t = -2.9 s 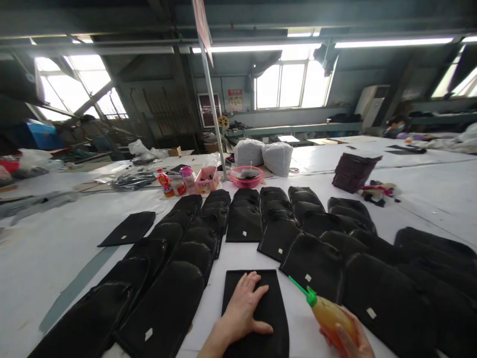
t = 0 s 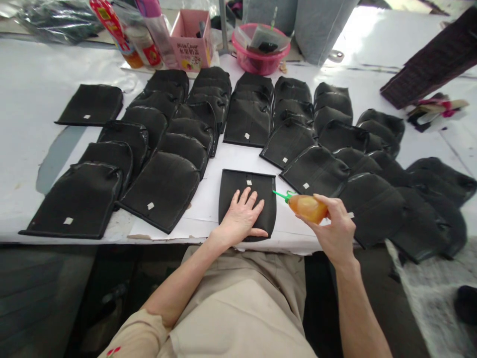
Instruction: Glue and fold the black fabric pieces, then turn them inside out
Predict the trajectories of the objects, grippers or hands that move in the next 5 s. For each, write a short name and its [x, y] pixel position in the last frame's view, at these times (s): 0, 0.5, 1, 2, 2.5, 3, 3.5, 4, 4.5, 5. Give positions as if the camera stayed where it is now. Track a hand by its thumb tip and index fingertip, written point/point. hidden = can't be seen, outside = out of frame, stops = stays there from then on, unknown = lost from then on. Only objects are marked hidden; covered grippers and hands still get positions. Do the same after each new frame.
glue squeeze bottle with green nozzle: [306, 208] [308, 222] [311, 239] [310, 266] [309, 256] [332, 261] [317, 255] [316, 257] [315, 258] [309, 261]
black fabric panel with white sticker: [247, 204] [247, 204] [247, 204] [247, 204] [247, 204] [253, 198] stops
left hand: [267, 233]/[262, 201] [267, 233]/[262, 201] [265, 232]/[262, 201] [262, 229]/[261, 200] [259, 227]/[261, 201] [271, 216]/[265, 194] [274, 211]/[267, 190] stops
right hand: [299, 212]/[314, 196] [301, 228]/[317, 210] [304, 245]/[321, 229] [306, 274]/[324, 257] [302, 266]/[319, 247] [323, 265]/[346, 253] [306, 261]/[333, 252] [305, 262]/[331, 256] [303, 262]/[331, 256] [299, 267]/[323, 256]

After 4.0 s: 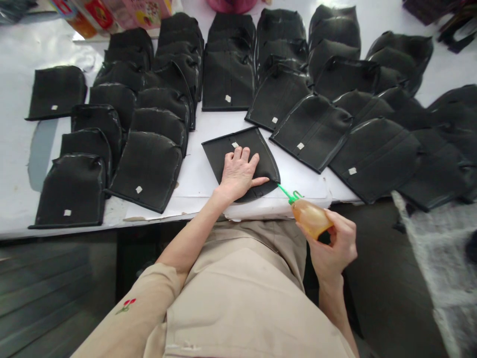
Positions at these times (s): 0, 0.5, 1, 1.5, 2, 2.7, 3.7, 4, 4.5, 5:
glue squeeze bottle with green nozzle: [310, 217] [309, 218] [302, 221] [298, 223] [293, 224] [280, 225] [342, 228] [333, 228] [325, 224] [311, 222]
black fabric panel with white sticker: [241, 164] [242, 164] [242, 163] [241, 164] [242, 161] [243, 160] [247, 157] [248, 157] stops
left hand: [266, 178]/[257, 156] [267, 178]/[258, 156] [267, 177]/[258, 156] [249, 189]/[249, 168] [251, 185]/[251, 165] [249, 177]/[253, 163] [263, 171]/[258, 159] [258, 185]/[258, 168] [270, 188]/[264, 166] [269, 186]/[264, 166]
right hand: [299, 223]/[326, 214] [297, 223]/[325, 214] [292, 228]/[317, 215] [290, 229]/[313, 214] [284, 231]/[306, 217] [272, 235]/[294, 218] [362, 236]/[343, 217] [343, 234]/[339, 219] [313, 228]/[343, 219] [298, 227]/[329, 219]

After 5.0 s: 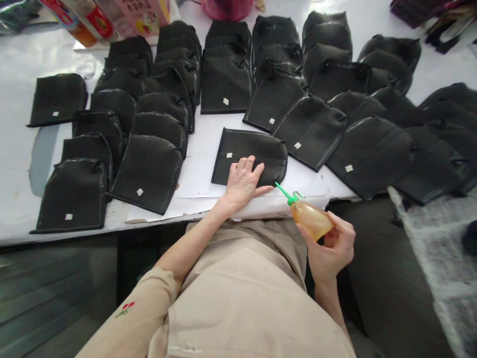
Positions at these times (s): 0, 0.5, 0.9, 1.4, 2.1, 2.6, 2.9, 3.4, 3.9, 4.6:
glue squeeze bottle with green nozzle: [310, 219] [307, 217] [305, 218] [307, 220] [299, 218] [292, 218] [282, 216] [267, 212] [248, 207] [281, 215]
left hand: [269, 185]/[263, 166] [266, 181]/[263, 167] [266, 181]/[262, 166] [264, 180]/[262, 166] [267, 180]/[262, 166] [253, 168]/[256, 167] [244, 165]/[249, 165] [217, 171]/[219, 167] [218, 172]/[218, 165] [218, 171]/[217, 163]
right hand: [297, 224]/[327, 215] [294, 222]/[322, 214] [293, 224]/[320, 217] [294, 225]/[321, 218] [287, 223]/[313, 215] [281, 225]/[305, 213] [273, 224]/[295, 210] [261, 220]/[278, 203] [245, 215]/[256, 198] [273, 223]/[296, 208]

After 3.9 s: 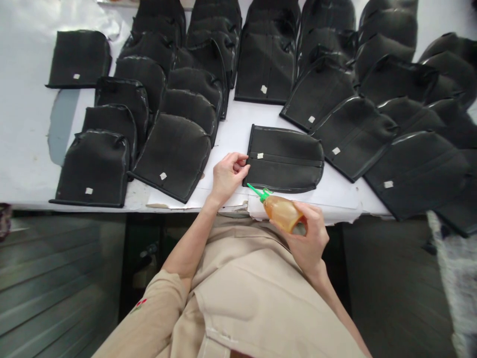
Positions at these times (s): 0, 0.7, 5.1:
glue squeeze bottle with green nozzle: [282, 212] [317, 226] outside
black fabric panel with white sticker: [285, 159] [302, 161] hidden
right hand: [276, 219]/[295, 204] [305, 231]/[336, 221] outside

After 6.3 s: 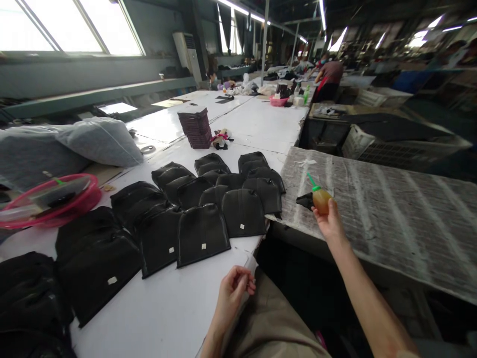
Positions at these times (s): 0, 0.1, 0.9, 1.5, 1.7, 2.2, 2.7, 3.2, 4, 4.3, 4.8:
glue squeeze bottle with green nozzle: [321, 200] [316, 211] [248, 258] [241, 268] [246, 278] [243, 284] [243, 288] [244, 295] [246, 293] [241, 293] [239, 298]
small black fabric scrap: [305, 201] [297, 211] [223, 275] [204, 277] [192, 280] [195, 281] [208, 283] [207, 273] [191, 274] [192, 280] [198, 278]
left hand: [249, 273]/[250, 276] [253, 271]/[252, 269] [211, 285]/[212, 290] [204, 284]/[209, 281] [193, 284]/[198, 281] [198, 288]/[198, 284] [219, 293]/[214, 271] [205, 272]/[211, 274] [190, 275]/[195, 274] [192, 283]/[199, 274] [191, 285]/[202, 276]
right hand: [328, 198]/[325, 200] [324, 209]/[317, 209] [252, 252]/[248, 250] [243, 265]/[241, 261] [246, 276]/[247, 265] [240, 287]/[245, 270] [248, 276]/[242, 282] [251, 288]/[240, 284] [251, 296]/[243, 280] [243, 298]/[239, 283] [235, 314]/[239, 284]

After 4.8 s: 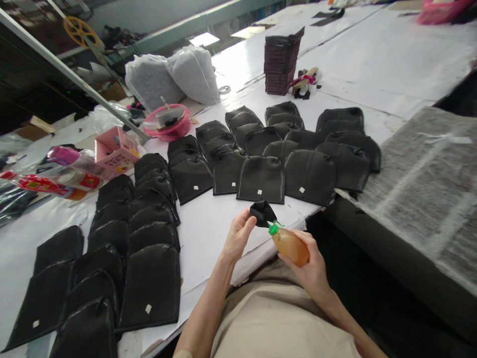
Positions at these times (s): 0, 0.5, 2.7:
glue squeeze bottle with green nozzle: [289, 245] [296, 257] hidden
small black fabric scrap: [262, 213] [274, 222] hidden
left hand: [255, 214]/[262, 213] [273, 220]/[273, 225] outside
right hand: [281, 253]/[292, 235] [303, 261]/[289, 246] unknown

